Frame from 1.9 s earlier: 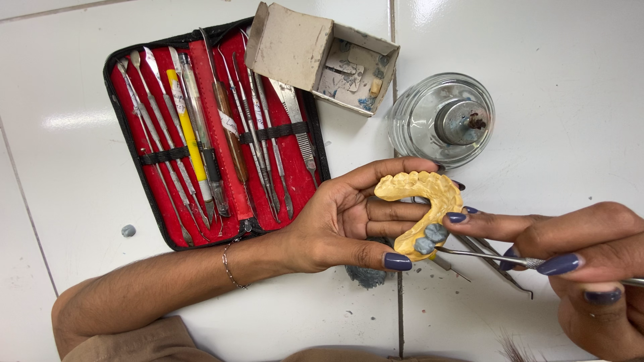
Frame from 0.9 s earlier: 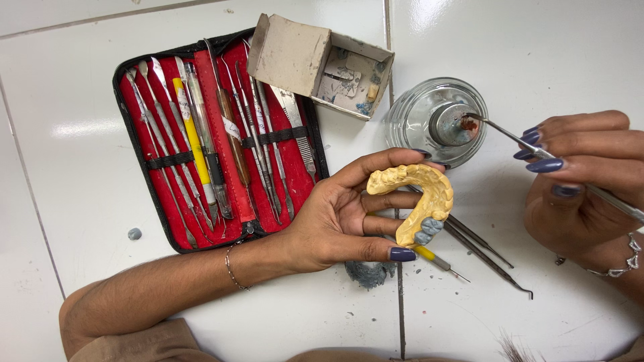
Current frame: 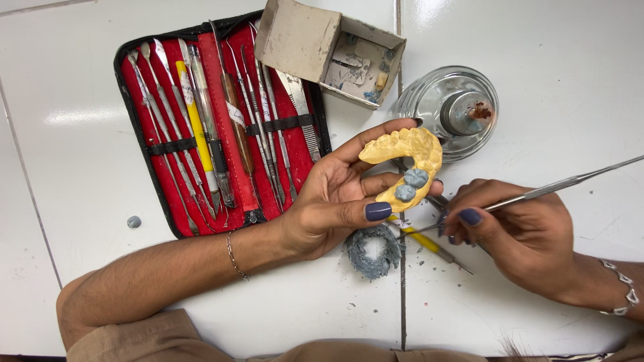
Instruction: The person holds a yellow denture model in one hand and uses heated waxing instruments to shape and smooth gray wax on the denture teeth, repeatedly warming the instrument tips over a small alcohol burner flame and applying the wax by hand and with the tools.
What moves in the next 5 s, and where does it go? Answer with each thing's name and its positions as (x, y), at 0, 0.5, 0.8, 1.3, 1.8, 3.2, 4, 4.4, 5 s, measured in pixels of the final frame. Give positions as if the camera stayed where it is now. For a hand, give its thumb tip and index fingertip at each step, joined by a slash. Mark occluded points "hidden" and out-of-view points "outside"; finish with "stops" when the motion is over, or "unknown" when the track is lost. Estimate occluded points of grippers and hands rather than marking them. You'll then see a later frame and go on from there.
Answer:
yellow denture model with gray wax teeth: (423, 163) (430, 169) (430, 171) (419, 161) (428, 169) (442, 194) (438, 195) stops
double-ended steel wax spatula: (518, 198) (518, 200) (516, 198) (579, 164) (575, 152) (562, 251) (561, 261) (556, 268) (560, 265)
left hand: (377, 214)/(407, 124) (382, 219)/(408, 135) (384, 219)/(410, 133) (379, 214)/(402, 123) (393, 226)/(406, 124) (400, 242)/(425, 151) (398, 246)/(425, 157) (402, 247)/(422, 162) (404, 245)/(425, 161)
right hand: (473, 216)/(456, 220) (451, 220)/(436, 207) (452, 220)/(436, 211) (621, 196)/(592, 164) (589, 175)/(577, 149) (539, 247)/(550, 234) (543, 263)/(546, 241) (573, 291)/(521, 261) (585, 277)/(527, 252)

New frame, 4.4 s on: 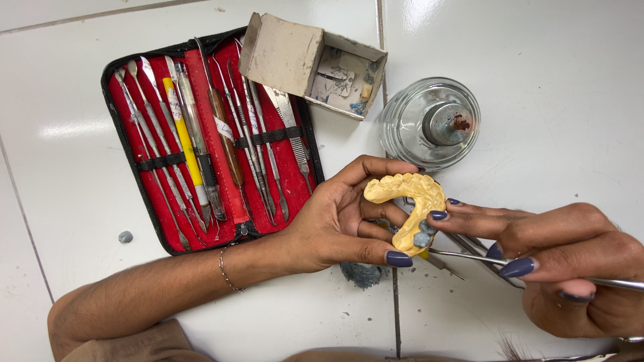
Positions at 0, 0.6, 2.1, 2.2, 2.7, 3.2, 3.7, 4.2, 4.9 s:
right hand: (561, 292)/(509, 264) (572, 279)/(515, 255) (495, 276)/(514, 273) (501, 278)/(517, 274) (491, 267)/(506, 274) (535, 290)/(508, 276) (498, 272)/(524, 281) (496, 278)/(511, 266) (499, 271)/(521, 288)

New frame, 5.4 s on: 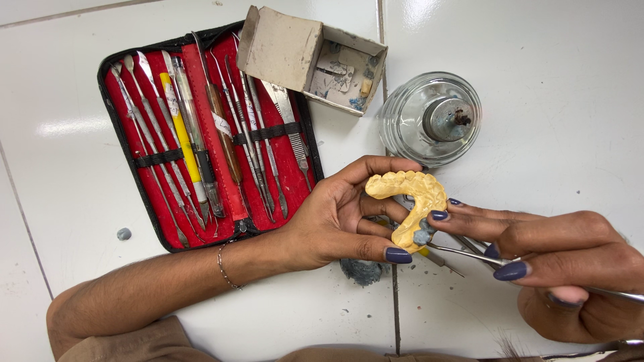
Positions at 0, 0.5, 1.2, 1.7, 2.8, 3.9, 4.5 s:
yellow denture model with gray wax teeth: (427, 202) (426, 200) (424, 202) (421, 198) (416, 190) (412, 185) (419, 192)
double-ended steel wax spatula: (536, 271) (589, 194) (553, 193) (546, 182) (512, 200) (561, 202) (541, 201)
left hand: (393, 250)/(415, 165) (389, 249)/(412, 161) (386, 252)/(406, 164) (380, 251)/(405, 157) (372, 243)/(398, 153) (364, 235)/(394, 147) (374, 240)/(408, 159)
right hand: (530, 287)/(530, 286) (627, 222)/(583, 197) (510, 173)/(536, 179) (503, 173)/(521, 170) (437, 224)/(428, 216) (529, 205)/(505, 197) (590, 221)/(556, 188)

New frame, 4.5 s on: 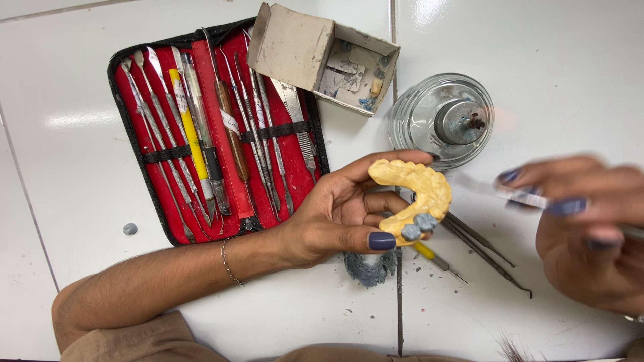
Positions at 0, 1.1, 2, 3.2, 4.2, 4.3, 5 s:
yellow denture model with gray wax teeth: (429, 194) (442, 208) (441, 209) (434, 197) (431, 198) stops
double-ended steel wax spatula: (555, 206) (551, 280) (548, 279) (580, 159) (563, 178) (561, 177) (564, 182)
left hand: (382, 242)/(417, 159) (391, 253)/(429, 178) (391, 254)/(428, 178) (391, 249)/(417, 157) (387, 248)/(418, 156) stops
right hand: (606, 229)/(572, 194) (533, 289)/(530, 262) (555, 303)/(534, 265) (593, 201)/(577, 172) (535, 176)/(547, 171) (531, 172)/(547, 169) (527, 174)/(544, 169)

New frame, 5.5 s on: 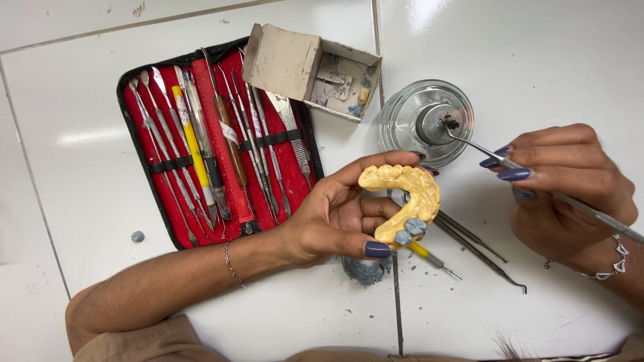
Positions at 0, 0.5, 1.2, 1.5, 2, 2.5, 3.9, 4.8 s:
yellow denture model with gray wax teeth: (421, 197) (416, 185) (421, 189) (413, 188) (418, 186) (422, 187) (418, 203) (437, 206)
double-ended steel wax spatula: (545, 187) (512, 197) (506, 205) (512, 198) (558, 157) (551, 157) (556, 143) (583, 133)
left hand: (375, 248)/(410, 155) (360, 234)/(399, 149) (366, 238)/(404, 152) (357, 236)/(398, 152) (357, 217)/(400, 155) (361, 217)/(408, 158) (378, 238)/(392, 151) (395, 234)/(389, 122)
right hand: (508, 175)/(524, 171) (452, 225)/(442, 224) (434, 226)/(429, 217) (454, 223)/(444, 222) (578, 203)/(572, 160) (558, 197)/(556, 163) (564, 168)/(564, 143) (604, 171)/(582, 155)

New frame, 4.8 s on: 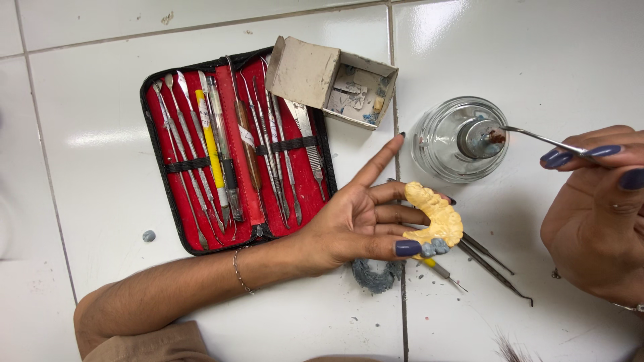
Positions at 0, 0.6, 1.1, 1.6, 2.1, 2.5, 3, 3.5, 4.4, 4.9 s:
yellow denture model with gray wax teeth: (443, 218) (434, 199) (441, 201) (447, 205) (447, 206) (448, 207) (438, 204) (434, 206) (443, 207) (446, 210)
double-ended steel wax spatula: (584, 153) (589, 199) (560, 253) (558, 271) (554, 277) (553, 273) (559, 251) (559, 259) (551, 268) (549, 270)
left hand: (402, 244)/(397, 137) (384, 226)/(415, 161) (393, 228)/(419, 163) (399, 232)/(423, 169) (401, 233)/(423, 172) (403, 241)/(425, 168) (401, 252)/(415, 159) (402, 253)/(418, 168) (401, 245)/(425, 169) (404, 247)/(429, 174)
right hand: (604, 190)/(583, 174) (613, 219)/(593, 199) (547, 255)/(536, 240) (533, 264)/(541, 256) (519, 277)/(534, 270) (530, 267)/(538, 260) (613, 257)/(570, 233) (586, 269)/(563, 242) (570, 286)/(540, 262) (540, 281)/(537, 254)

